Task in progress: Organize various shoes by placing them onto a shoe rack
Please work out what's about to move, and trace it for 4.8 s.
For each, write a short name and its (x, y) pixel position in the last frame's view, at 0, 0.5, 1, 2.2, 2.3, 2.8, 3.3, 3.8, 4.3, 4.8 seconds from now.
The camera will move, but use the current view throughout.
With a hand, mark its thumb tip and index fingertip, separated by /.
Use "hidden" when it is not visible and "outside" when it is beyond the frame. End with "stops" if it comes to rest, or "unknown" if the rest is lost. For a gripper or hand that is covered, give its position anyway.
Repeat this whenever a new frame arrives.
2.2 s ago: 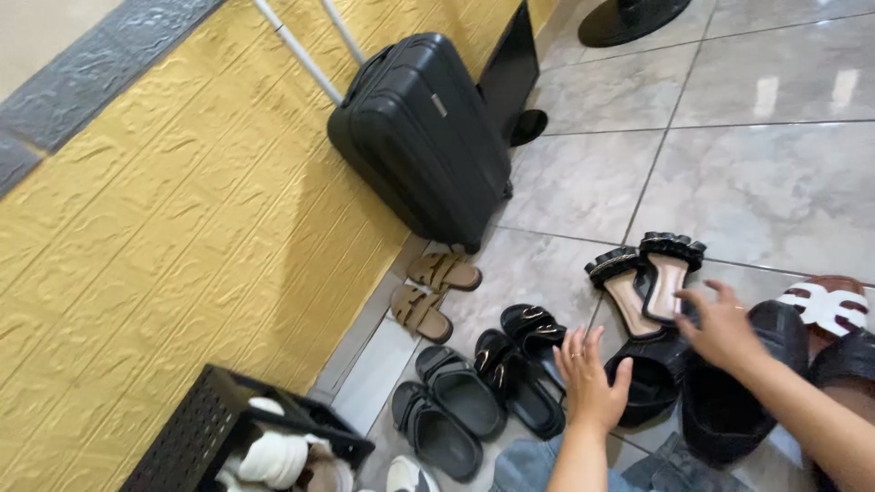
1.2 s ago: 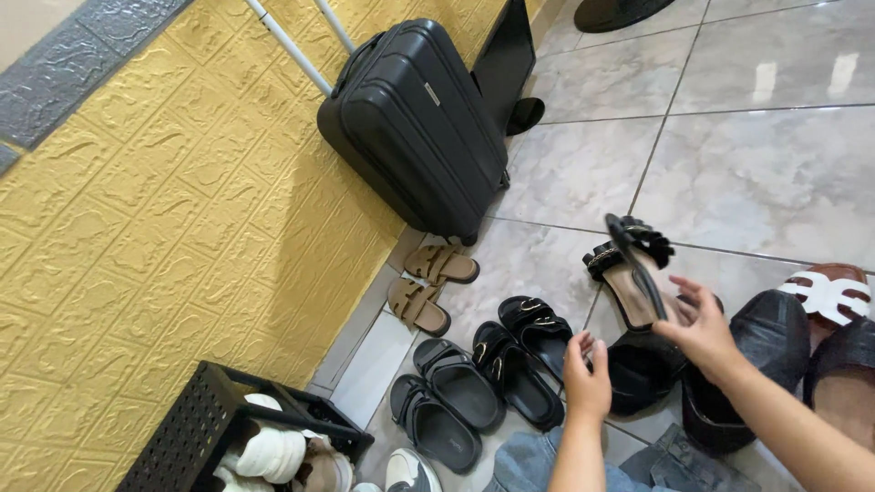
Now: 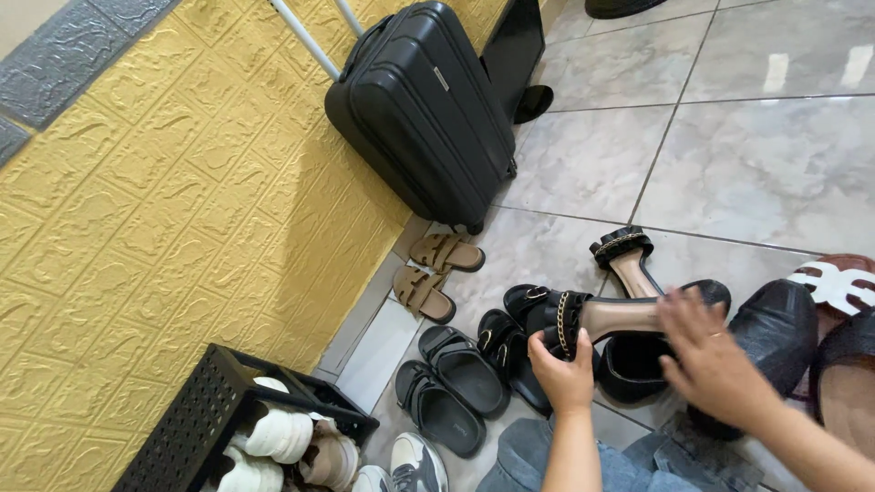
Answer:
black ruffled sandal with gold chain: (604, 320) (604, 324) (619, 337) (648, 302) (652, 310) (641, 347) (533, 306) (484, 322) outside outside
black ruffled sandal with gold chain: (629, 265) (629, 265) (629, 265) (629, 265) (629, 265) (629, 265) (619, 268) (578, 255) (344, 444) outside
left hand: (582, 333)/(549, 334) (577, 337)/(549, 339) (599, 356)/(570, 312) (617, 354)/(608, 316) (616, 355)/(594, 314) (644, 389)/(601, 319) (576, 348)/(508, 337) (540, 350)/(470, 350) outside outside
right hand: (664, 361)/(657, 304) (637, 345)/(679, 283) (642, 363)/(630, 314) (680, 340)/(682, 285) (689, 339)/(681, 287) (685, 352)/(637, 315) (604, 295)/(639, 264) (584, 288)/(609, 251) (403, 476)/(400, 410) outside

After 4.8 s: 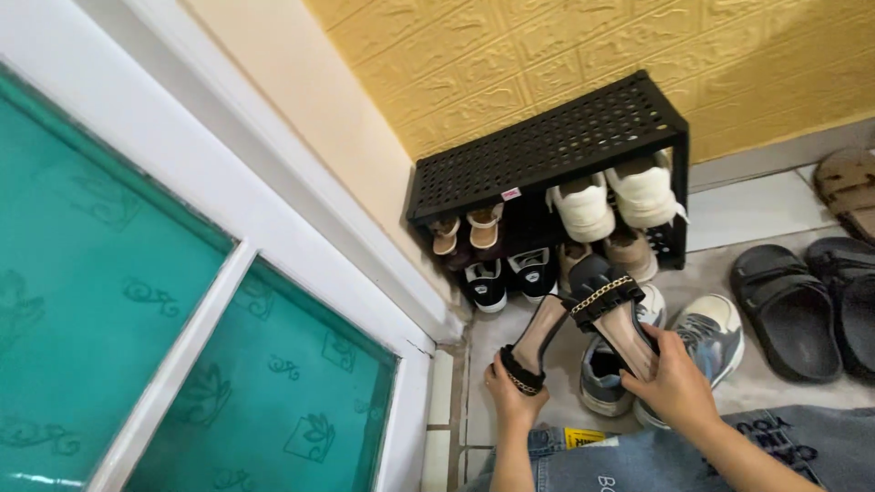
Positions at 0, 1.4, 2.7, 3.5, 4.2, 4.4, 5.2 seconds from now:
black ruffled sandal with gold chain: (614, 318) (616, 336) (625, 330) (625, 331) (620, 338) (618, 340) (629, 315)
left hand: (542, 387)/(499, 352) (617, 357)/(615, 314) (577, 303)/(556, 275) (575, 295)/(563, 286) (581, 297)/(565, 301) (546, 289)/(544, 320) (595, 326)/(580, 343)
right hand: (623, 378)/(646, 326) (624, 408)/(635, 346) (651, 408)/(647, 336) (656, 404)/(644, 338) (655, 408)/(639, 343) (656, 410)/(637, 344) (651, 373)/(662, 312)

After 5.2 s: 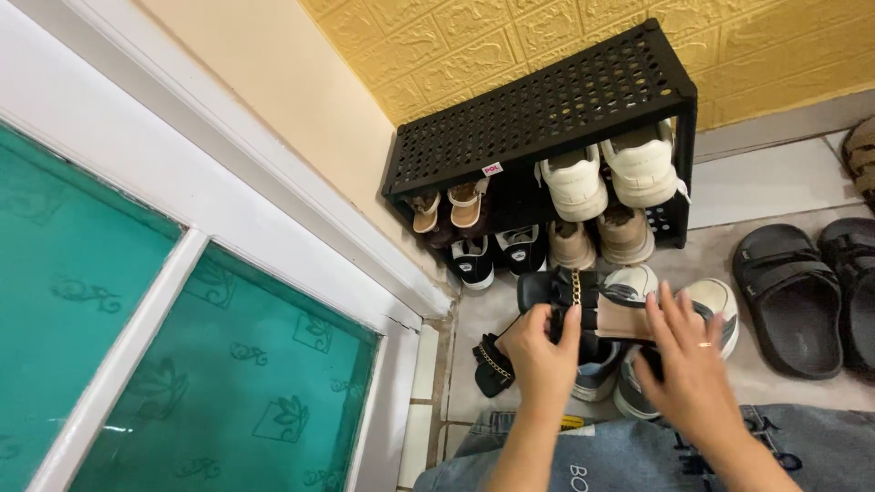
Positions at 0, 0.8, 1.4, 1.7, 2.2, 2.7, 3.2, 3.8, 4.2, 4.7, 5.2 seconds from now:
black ruffled sandal with gold chain: (498, 359) (498, 359) (498, 359) (498, 359) (498, 359) (498, 359) (498, 359) (498, 359) (498, 359) (498, 359) (514, 340)
black ruffled sandal with gold chain: (602, 309) (583, 323) (607, 328) (611, 319) (609, 324) (638, 297) (634, 302) (624, 314) (609, 325) stops
left hand: (575, 310)/(558, 325) (547, 326)/(543, 341) (555, 343)/(561, 277) (541, 334)/(531, 269) (552, 335)/(529, 268) (563, 338)/(537, 279) (632, 379)/(614, 305) (647, 358)/(626, 277) (542, 308)/(528, 245) (527, 326)/(521, 271) (518, 381)/(477, 344)
right hand: (633, 358)/(649, 296) (611, 349)/(636, 294) (627, 368)/(630, 310) (630, 364)/(641, 309) (632, 367)/(636, 311) (651, 351)/(673, 295) (645, 356)/(666, 301) (633, 362)/(651, 306) (639, 375)/(641, 315) (637, 378)/(641, 313) (628, 376)/(634, 316)

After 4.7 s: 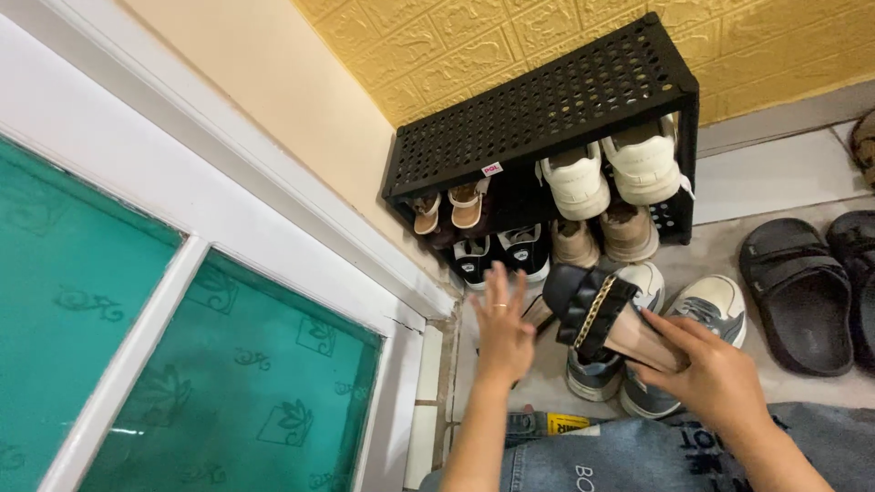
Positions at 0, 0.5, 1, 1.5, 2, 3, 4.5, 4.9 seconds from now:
black ruffled sandal with gold chain: (535, 317) (518, 340) (517, 334) (500, 322) (522, 339) (581, 355) (596, 324) (620, 324)
black ruffled sandal with gold chain: (614, 323) (611, 323) (615, 322) (632, 308) (659, 315) (638, 304) (633, 290) (651, 290)
left hand: (529, 325)/(522, 271) (523, 380)/(482, 344) (523, 363)/(482, 332) (503, 361)/(457, 334) (522, 392)/(468, 346) (594, 404)/(523, 357) (626, 369)/(541, 336) (563, 371)/(559, 338)
right hand: (642, 376)/(645, 310) (633, 374)/(638, 313) (632, 369)/(644, 314) (634, 358)/(665, 311) (648, 331)/(656, 315) (644, 341)/(650, 316) (625, 363)/(630, 336) (641, 380)/(649, 322)

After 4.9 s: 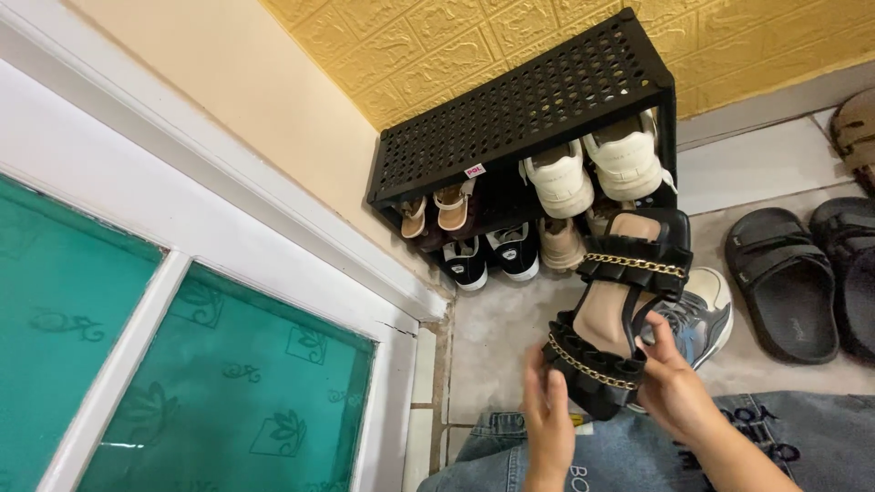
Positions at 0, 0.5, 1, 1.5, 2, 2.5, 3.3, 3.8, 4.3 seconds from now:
black ruffled sandal with gold chain: (610, 318) (620, 316) (587, 326) (589, 332) (622, 347) (627, 350) (630, 359) (612, 350) (620, 358)
black ruffled sandal with gold chain: (640, 283) (644, 277) (606, 288) (610, 295) (645, 308) (654, 312) (665, 325) (645, 316) (655, 325)
left hand: (553, 369)/(549, 336) (583, 374)/(589, 379) (553, 384)/(558, 391) (550, 393)/(551, 386) (572, 403)/(570, 409) (576, 410)/(565, 389) (563, 399)/(576, 394) (549, 395)/(557, 375) (553, 410)/(535, 392)
right hand: (633, 373)/(639, 315) (633, 363)/(643, 321) (675, 330)/(686, 337) (706, 301)/(693, 294) (690, 298)/(682, 303) (716, 295)/(669, 312) (716, 297)/(713, 323) (726, 297)/(717, 318) (720, 300)/(721, 322)

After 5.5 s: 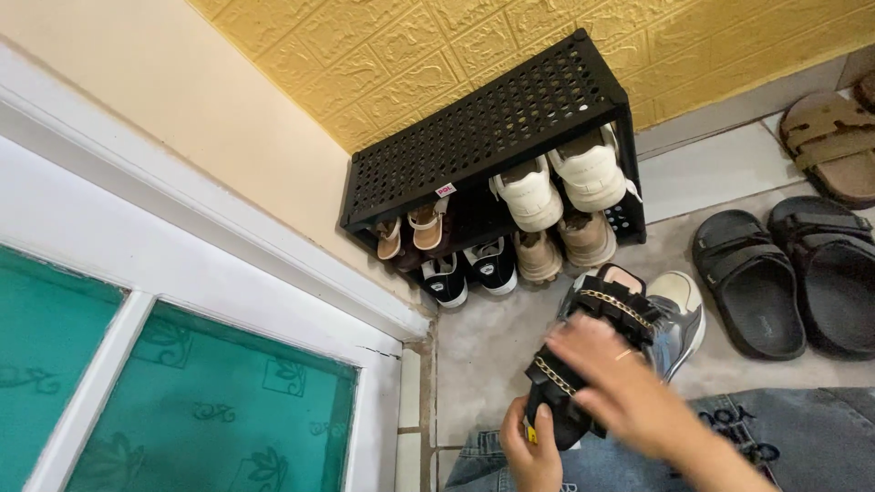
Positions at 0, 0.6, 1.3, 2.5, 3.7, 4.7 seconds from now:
black ruffled sandal with gold chain: (571, 362) (561, 347) (591, 352) (494, 311) (475, 216) (476, 210)
black ruffled sandal with gold chain: (611, 309) (579, 307) (613, 315) (492, 272) hidden hidden
left hand: (540, 409)/(538, 402) (525, 403)/(529, 402) (548, 410)/(540, 399) (497, 370)/(501, 371) (473, 232)/(483, 252) (476, 222)/(489, 242)
right hand: (571, 393)/(551, 343) (553, 405)/(573, 369) (569, 378)/(587, 386) (591, 360)/(581, 327) (594, 351)/(584, 329) (595, 352)/(585, 328)

